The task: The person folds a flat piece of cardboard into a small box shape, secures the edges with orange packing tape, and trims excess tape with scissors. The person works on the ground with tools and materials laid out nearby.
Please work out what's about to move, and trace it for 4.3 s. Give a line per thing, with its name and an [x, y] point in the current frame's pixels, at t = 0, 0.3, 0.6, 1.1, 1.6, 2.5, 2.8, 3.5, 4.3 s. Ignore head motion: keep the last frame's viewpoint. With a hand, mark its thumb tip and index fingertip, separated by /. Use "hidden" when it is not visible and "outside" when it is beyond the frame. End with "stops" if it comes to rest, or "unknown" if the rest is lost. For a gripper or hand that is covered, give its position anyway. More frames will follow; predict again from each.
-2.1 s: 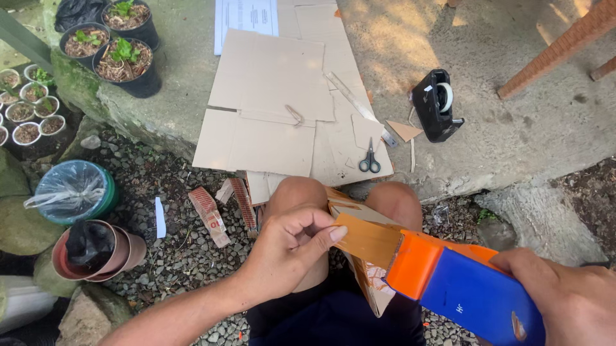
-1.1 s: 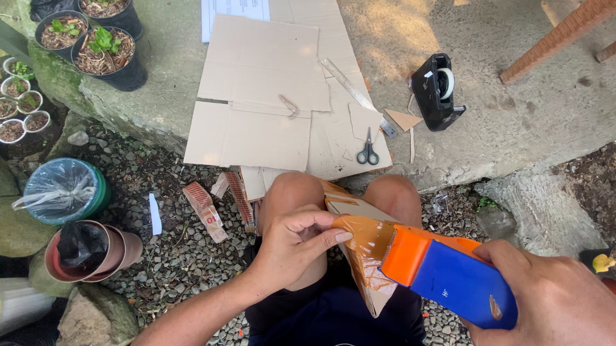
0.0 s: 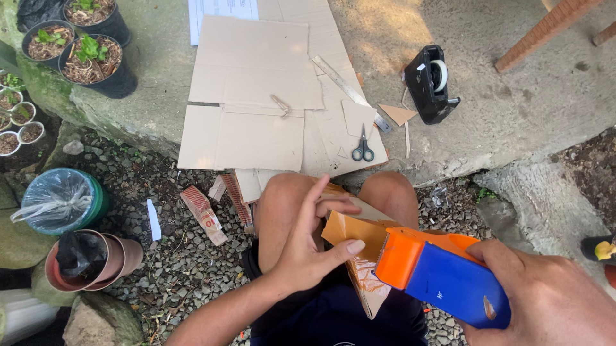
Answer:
triangular cardboard box with orange tape: [364, 252] [367, 252] [367, 252] [368, 252] [373, 255] [376, 253] [378, 251] [373, 243] [372, 240]
orange and blue packing tape dispenser: [443, 275] [444, 275] [446, 278] [460, 285] [461, 292] [480, 284] [477, 278] [480, 275] [503, 294]
left hand: [359, 246]/[328, 175] [357, 244]/[335, 182] [367, 254]/[337, 185] [372, 256]/[359, 209] [374, 257]/[371, 238] [372, 255]/[365, 238] [356, 249]/[357, 239] [384, 317]/[412, 266] [388, 285]/[409, 258]
right hand: [475, 325]/[474, 249] [476, 324]/[474, 252] [479, 329]/[475, 254] [496, 338]/[485, 263] outside/[486, 270] [501, 340]/[500, 267] [496, 333]/[495, 262] [493, 333]/[478, 252] outside/[483, 269]

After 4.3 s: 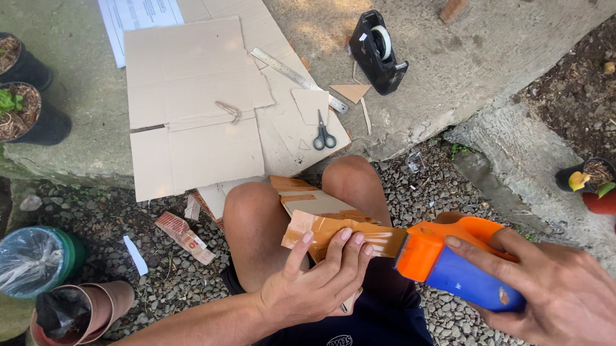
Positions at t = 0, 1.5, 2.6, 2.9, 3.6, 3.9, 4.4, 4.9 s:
triangular cardboard box with orange tape: [329, 235] [323, 239] [317, 226] [329, 234] [328, 241] [328, 242] [327, 244] [324, 249]
orange and blue packing tape dispenser: [462, 263] [394, 130] [284, 116] stops
left hand: [351, 278]/[365, 248] [352, 292]/[368, 261] [264, 241]/[263, 203] [280, 240]/[286, 194] [306, 226]/[297, 227] [310, 219]/[291, 222] [308, 232]/[289, 232] [308, 238]/[298, 233]
right hand: [488, 311]/[448, 235] [392, 153]/[407, 110] [296, 128]/[295, 103] [359, 185]/[344, 178] [340, 231]/[337, 222] [335, 222]/[342, 221] [337, 229]/[345, 198] [354, 290]/[322, 236]

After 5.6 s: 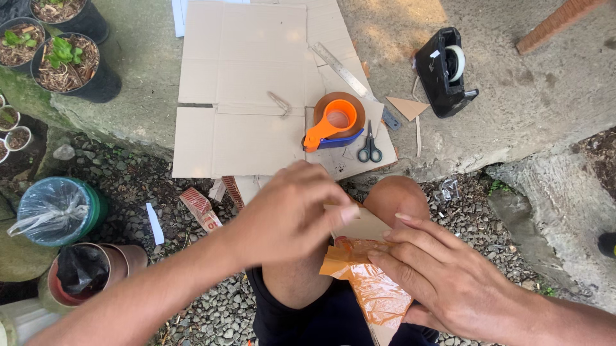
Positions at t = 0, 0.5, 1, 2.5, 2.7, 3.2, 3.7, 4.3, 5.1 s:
triangular cardboard box with orange tape: [372, 273] [370, 271] [370, 272] [367, 274] [368, 274] [360, 261] [323, 216] [315, 209] [334, 212]
left hand: [357, 219]/[342, 216] [338, 280]/[321, 262] [342, 271]/[337, 268] [351, 282]/[346, 265] outside/[342, 263] [379, 308]/[316, 240] [297, 259]/[277, 138] [248, 182]/[304, 102] [342, 194]/[343, 121]
right hand: [406, 321]/[372, 252] [403, 318]/[374, 248] [403, 319]/[375, 247] [391, 320]/[372, 255] [394, 315]/[375, 249] [374, 301]/[382, 213] [378, 236]/[413, 154] [354, 198]/[364, 136] [363, 173]/[370, 131]

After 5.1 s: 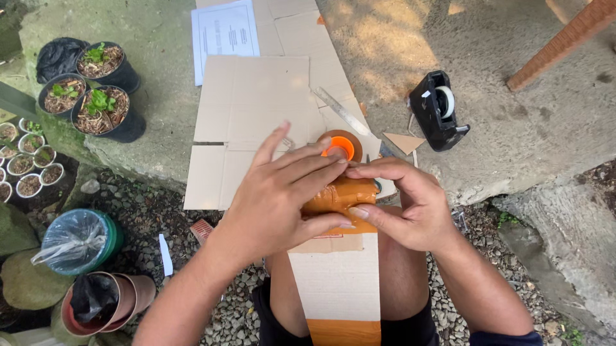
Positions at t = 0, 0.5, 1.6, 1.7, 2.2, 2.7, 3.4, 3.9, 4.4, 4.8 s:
triangular cardboard box with orange tape: [335, 245] [341, 250] [337, 250] [337, 250] [329, 251] [336, 256] [323, 248] [322, 244] [333, 215] [335, 166]
left hand: [342, 228]/[339, 164] [355, 235]/[363, 192] [352, 232]/[355, 190] [348, 230]/[351, 189] [334, 210]/[337, 189] [348, 220]/[344, 205] [286, 248]/[305, 201] [289, 230]/[325, 203] [316, 259]/[317, 182] [370, 211]/[280, 146]
right hand: [360, 209]/[364, 172] [372, 216]/[377, 196] [365, 210]/[362, 202] [360, 210]/[358, 203] [356, 248]/[348, 228] [359, 209]/[352, 190] [342, 242]/[349, 206] [324, 264]/[332, 233] [394, 207]/[391, 171] [385, 114]/[354, 114]

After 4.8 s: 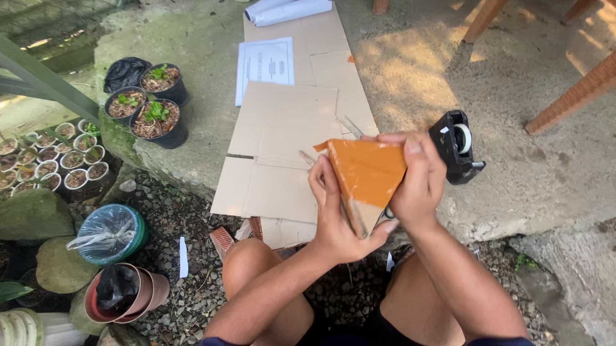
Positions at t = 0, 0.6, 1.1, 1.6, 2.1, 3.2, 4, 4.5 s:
triangular cardboard box with orange tape: [364, 181] [372, 183] [382, 196] [390, 196] [386, 213] [372, 265] [299, 259] [344, 254]
orange and blue packing tape dispenser: [364, 174] [364, 174] [364, 174] [364, 174] [364, 174] [357, 180] [356, 176] [400, 153]
left hand: [393, 228]/[318, 158] [380, 260]/[271, 156] [344, 174]/[344, 161] [410, 270]/[347, 166] [398, 273]/[346, 180] [376, 313]/[334, 245] [311, 301]/[246, 239] [355, 309]/[300, 227]
right hand: [412, 139]/[385, 138] [420, 138]/[393, 141] [430, 150]/[404, 156] [439, 151]/[412, 154] [440, 167]/[409, 166] [330, 186]/[357, 184] [351, 197]/[356, 177] [401, 160]/[400, 146]

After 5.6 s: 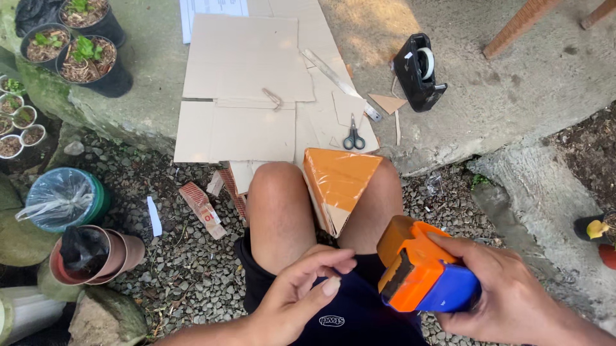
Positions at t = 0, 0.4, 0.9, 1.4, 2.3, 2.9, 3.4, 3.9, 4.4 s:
triangular cardboard box with orange tape: [339, 187] [339, 187] [339, 187] [339, 187] [345, 191] [350, 197] [356, 189] [366, 210] [360, 206]
orange and blue packing tape dispenser: [425, 269] [418, 298] [430, 295] [447, 268] [441, 256] [435, 251] [440, 254] [440, 269] [424, 250]
left hand: [331, 286]/[348, 257] [359, 295]/[367, 297] [321, 265]/[321, 270] [316, 216]/[318, 226] [329, 213]/[324, 230] [334, 219]/[322, 236] [331, 254]/[328, 194] [383, 241]/[393, 203] [351, 260]/[367, 224]
right hand: [446, 307]/[439, 235] [435, 342]/[426, 259] [452, 329]/[433, 248] [461, 308]/[455, 233] [461, 297]/[447, 231] [460, 290]/[446, 237] [460, 295]/[435, 235] [443, 311]/[420, 236] [433, 286]/[410, 225]

